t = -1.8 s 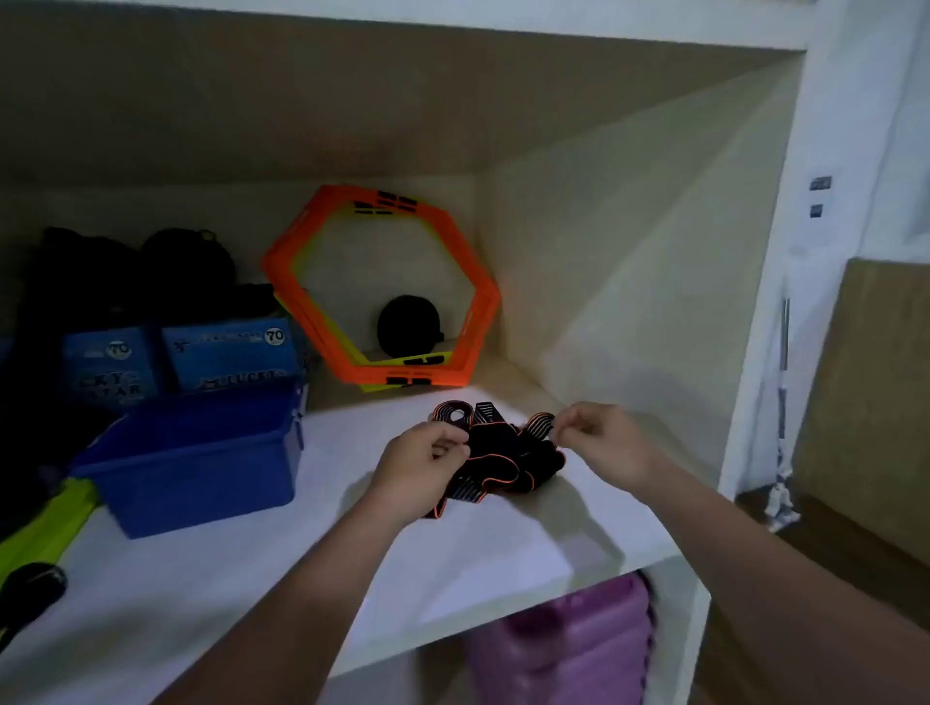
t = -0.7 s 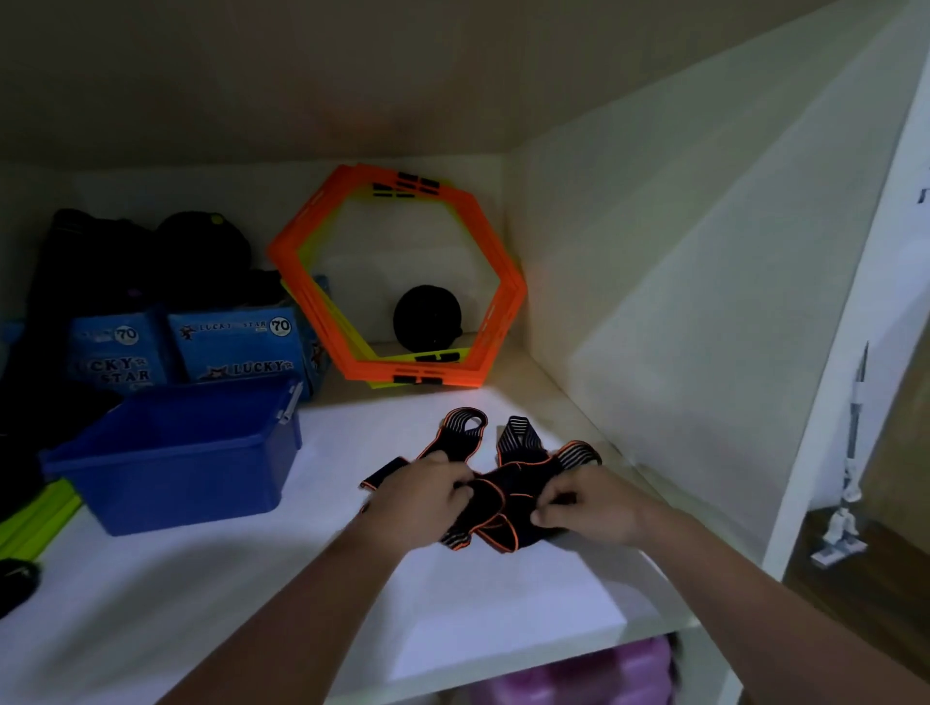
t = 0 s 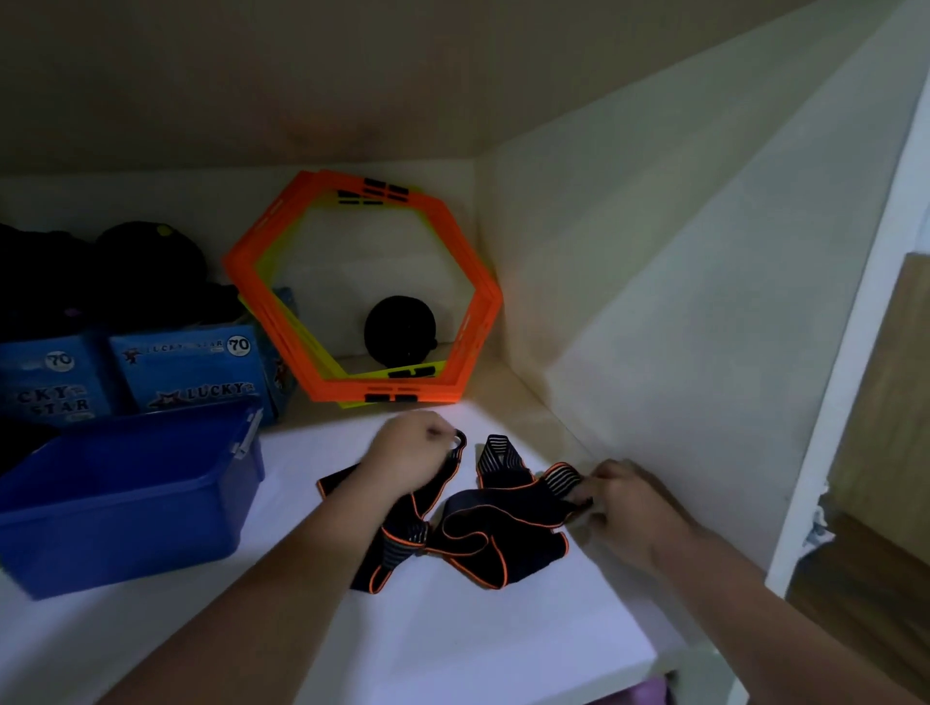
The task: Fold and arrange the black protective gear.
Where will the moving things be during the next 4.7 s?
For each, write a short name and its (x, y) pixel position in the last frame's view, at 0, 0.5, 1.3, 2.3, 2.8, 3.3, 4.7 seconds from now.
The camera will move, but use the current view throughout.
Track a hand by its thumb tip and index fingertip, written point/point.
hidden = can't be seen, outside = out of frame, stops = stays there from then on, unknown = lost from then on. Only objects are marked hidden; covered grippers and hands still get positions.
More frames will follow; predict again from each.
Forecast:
black wrist wraps with orange trim: (506, 523) (506, 515) (460, 517) (461, 400) (482, 437) (514, 444) (509, 442)
black wrist wraps with orange trim: (400, 523) (376, 517) stops
left hand: (450, 441)/(460, 439) (491, 441)/(496, 437) (390, 398)/(404, 403) (436, 235)/(420, 228) (484, 248)/(479, 263) (493, 318)/(507, 251) (524, 438)/(583, 413)
right hand: (585, 514)/(572, 508) (549, 418)/(541, 411) (484, 433)/(503, 405) (563, 265)/(570, 251) (491, 266)/(502, 264) (486, 248)/(524, 261) (517, 244)/(526, 251)

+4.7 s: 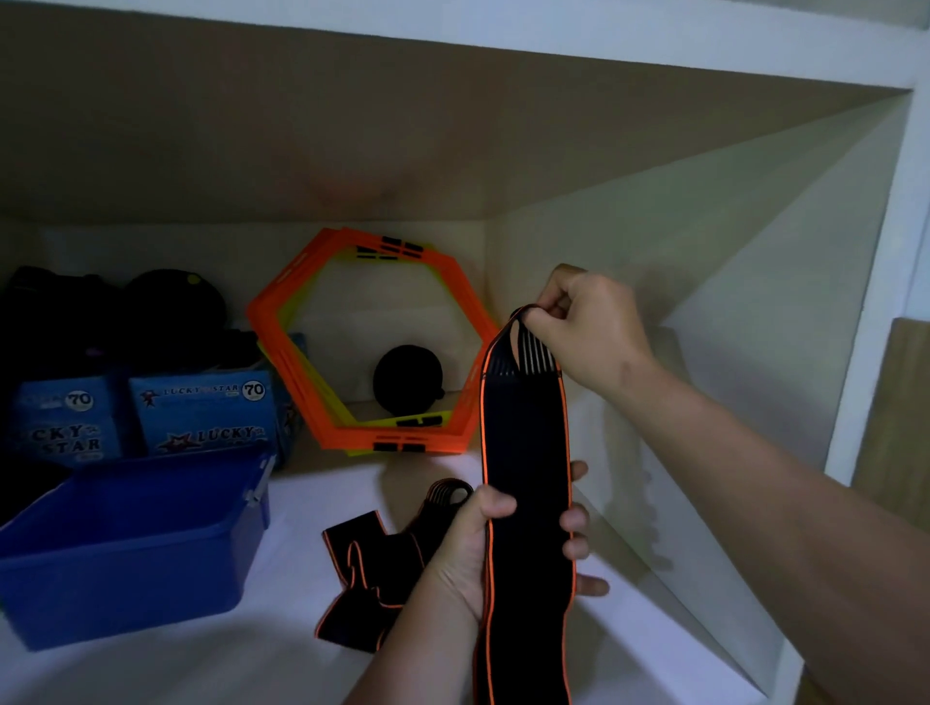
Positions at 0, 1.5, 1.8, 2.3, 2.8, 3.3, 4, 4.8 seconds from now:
black wrist wraps with orange trim: (525, 501) (525, 577) (523, 586) (527, 595) (522, 582) (522, 582) (520, 590) (523, 590)
left hand: (541, 499)/(595, 474) (522, 609)/(523, 558) (485, 687)/(527, 609) (495, 646)/(520, 635) (495, 625)/(507, 601) (510, 665)/(519, 615) (498, 673)/(525, 606) (501, 601)/(501, 602)
right hand: (533, 313)/(541, 320) (543, 530)/(533, 528) (581, 697)/(537, 617) (574, 659)/(575, 684) (565, 619)/(557, 623) (579, 639)/(548, 610) (552, 690)/(531, 607) (547, 598)/(546, 607)

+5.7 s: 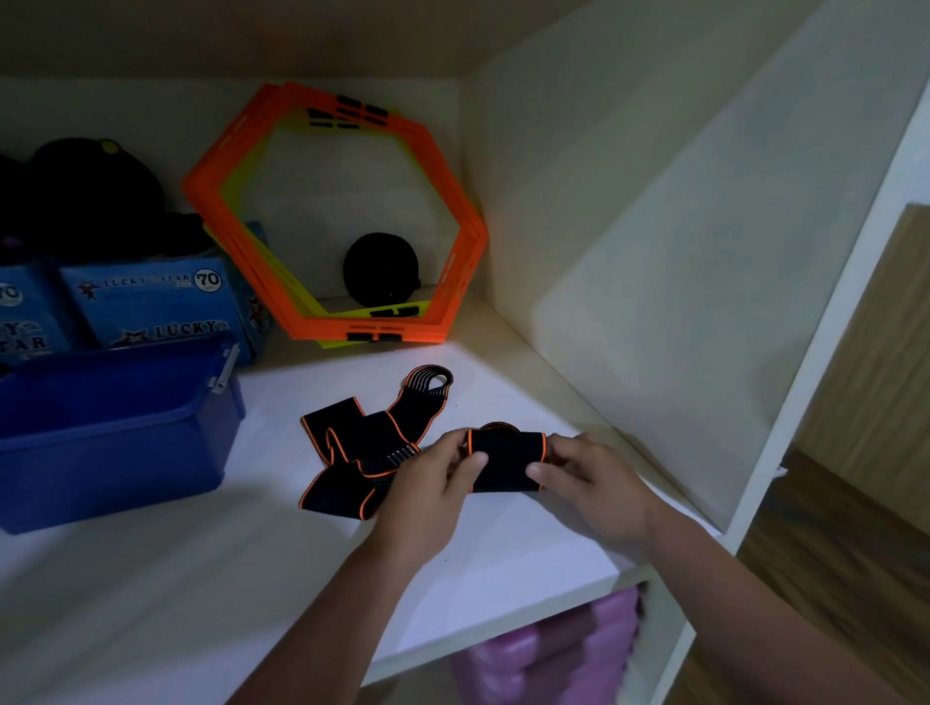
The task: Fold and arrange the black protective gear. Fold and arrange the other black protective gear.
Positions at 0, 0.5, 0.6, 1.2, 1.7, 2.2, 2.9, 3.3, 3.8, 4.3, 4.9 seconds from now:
black wrist wraps with orange trim: (506, 459) (514, 459) (505, 462) (520, 462) (555, 443) (625, 435) (625, 435) (622, 434) (608, 441) stops
black wrist wraps with orange trim: (372, 446) (372, 446) (372, 446) (372, 446) (372, 446) (372, 446) (372, 446) (372, 446) (395, 432) (380, 437) (390, 441)
left hand: (480, 454)/(484, 448) (492, 476)/(492, 442) (491, 475)/(494, 447) (500, 450)/(488, 429) (529, 443)/(539, 428) (606, 441)/(601, 433) (625, 449)/(592, 424) (601, 427)/(563, 387) (417, 412)/(404, 379) (381, 488)/(390, 459) (360, 389)/(369, 411)
right hand: (531, 466)/(537, 480) (536, 459)/(567, 491) (528, 472)/(547, 451) (523, 429)/(530, 447) (581, 410)/(567, 432) (633, 465)/(649, 410) (636, 471)/(664, 409) (613, 452)/(635, 395) (461, 423)/(460, 381) (436, 384)/(437, 386) (437, 341)/(432, 343)

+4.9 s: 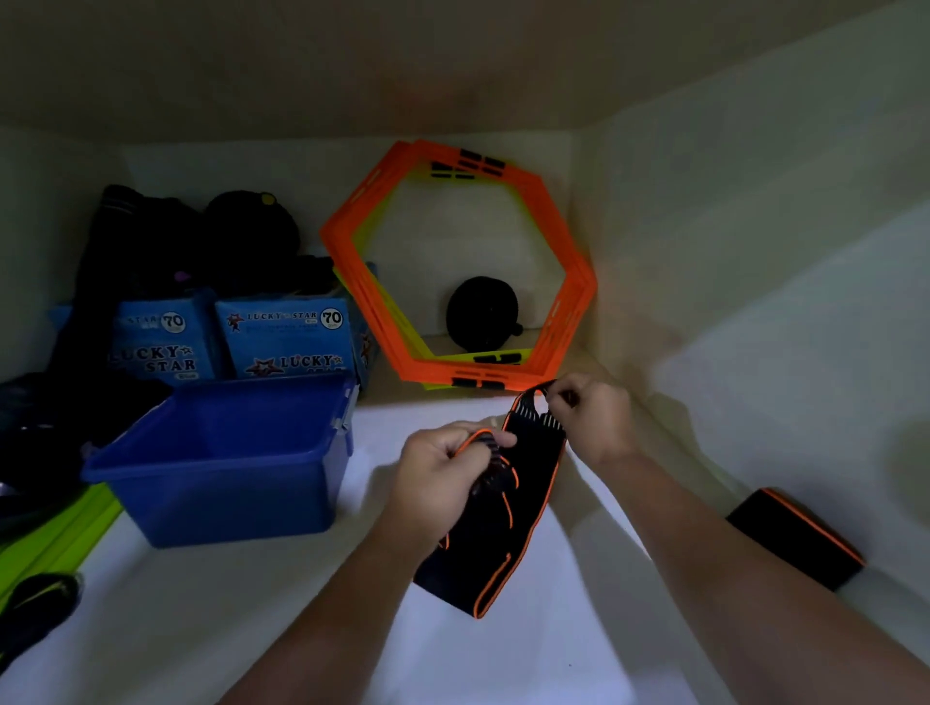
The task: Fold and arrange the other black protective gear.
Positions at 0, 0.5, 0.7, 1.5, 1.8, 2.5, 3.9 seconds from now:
black wrist wraps with orange trim: (498, 501) (545, 449) (563, 440) (619, 494) (609, 478) (611, 448) (542, 547)
left hand: (485, 451)/(496, 478) (489, 326)/(501, 340) (492, 289)/(508, 281) (594, 253)/(595, 227) (597, 266)/(602, 184) (596, 304)/(698, 307) (540, 581)/(529, 507)
right hand: (556, 400)/(550, 401) (594, 340)/(603, 343) (621, 316)/(642, 322) (626, 234)/(665, 240) (620, 190)/(645, 156) (604, 138)/(619, 154) (559, 398)/(567, 406)

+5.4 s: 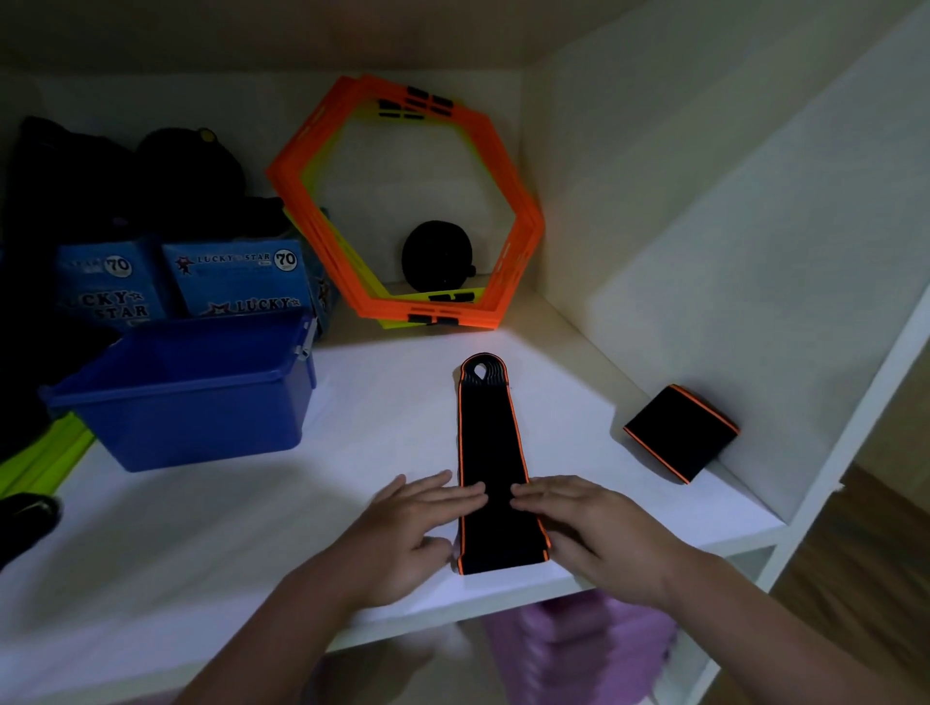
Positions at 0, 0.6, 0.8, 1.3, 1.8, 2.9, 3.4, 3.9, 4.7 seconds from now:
black wrist wraps with orange trim: (493, 465) (490, 442) (484, 441) (480, 438) (489, 442) (501, 442) (508, 439) (512, 420) (490, 445)
left hand: (442, 539)/(489, 494) (470, 488)/(457, 508) (472, 487)/(478, 488) (479, 480)/(465, 448) (485, 485)/(490, 501) (489, 452)/(472, 449) (490, 480)/(500, 429) (490, 436)/(488, 433) (470, 455)/(493, 429)
right hand: (547, 534)/(510, 501) (536, 475)/(552, 503) (529, 465)/(531, 491) (523, 471)/(538, 468) (537, 517)/(502, 455) (521, 445)/(557, 470) (522, 484)/(510, 435) (523, 434)/(520, 418) (510, 456)/(489, 400)

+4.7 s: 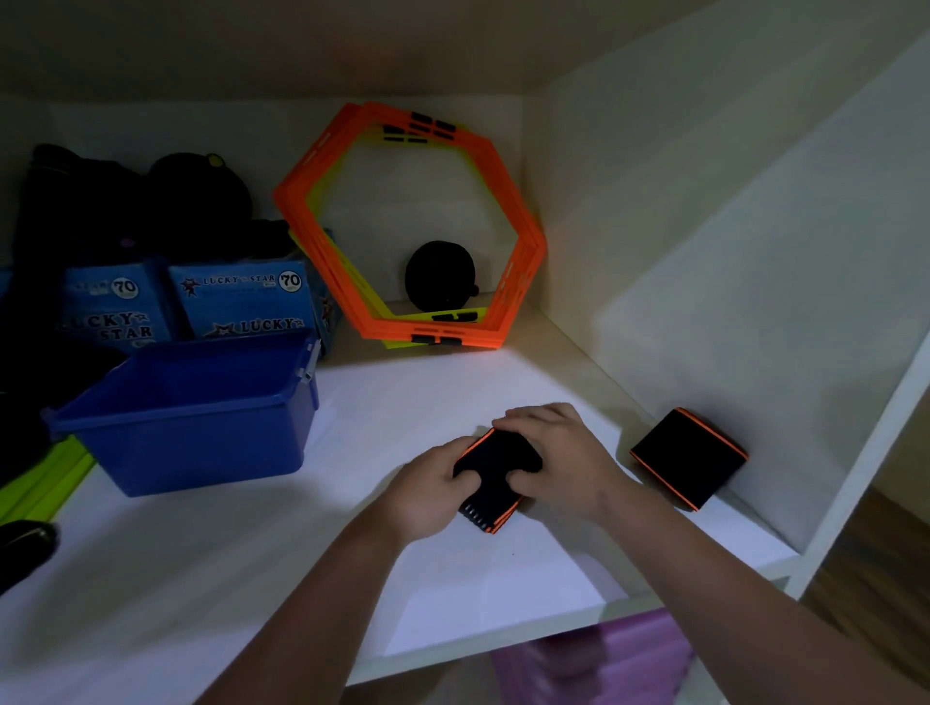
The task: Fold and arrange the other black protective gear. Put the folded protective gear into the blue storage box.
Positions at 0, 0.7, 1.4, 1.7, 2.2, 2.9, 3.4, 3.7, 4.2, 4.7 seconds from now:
black wrist wraps with orange trim: (496, 477) (516, 441) (573, 377) (609, 383) (614, 407) (612, 400) (574, 393) stops
blue plastic storage box: (198, 413) (198, 413) (198, 413) (198, 413) (198, 413) (198, 413) (198, 413) (198, 413) (200, 409) (248, 408)
left hand: (475, 481)/(498, 454) (497, 437)/(481, 394) (541, 371)/(542, 349) (582, 376)/(573, 357) (590, 395)/(590, 383) (594, 390)/(584, 389) (498, 338)/(492, 332) (350, 317)/(341, 311) (138, 381)/(122, 375) (151, 417)/(174, 419)
right hand: (515, 482)/(494, 423) (522, 439)/(519, 421) (591, 367)/(575, 365) (618, 371)/(624, 379) (625, 394)/(636, 390) (632, 367)/(648, 376) (520, 336)/(543, 338) (383, 329)/(403, 328) (223, 398)/(248, 357) (301, 402)/(312, 401)

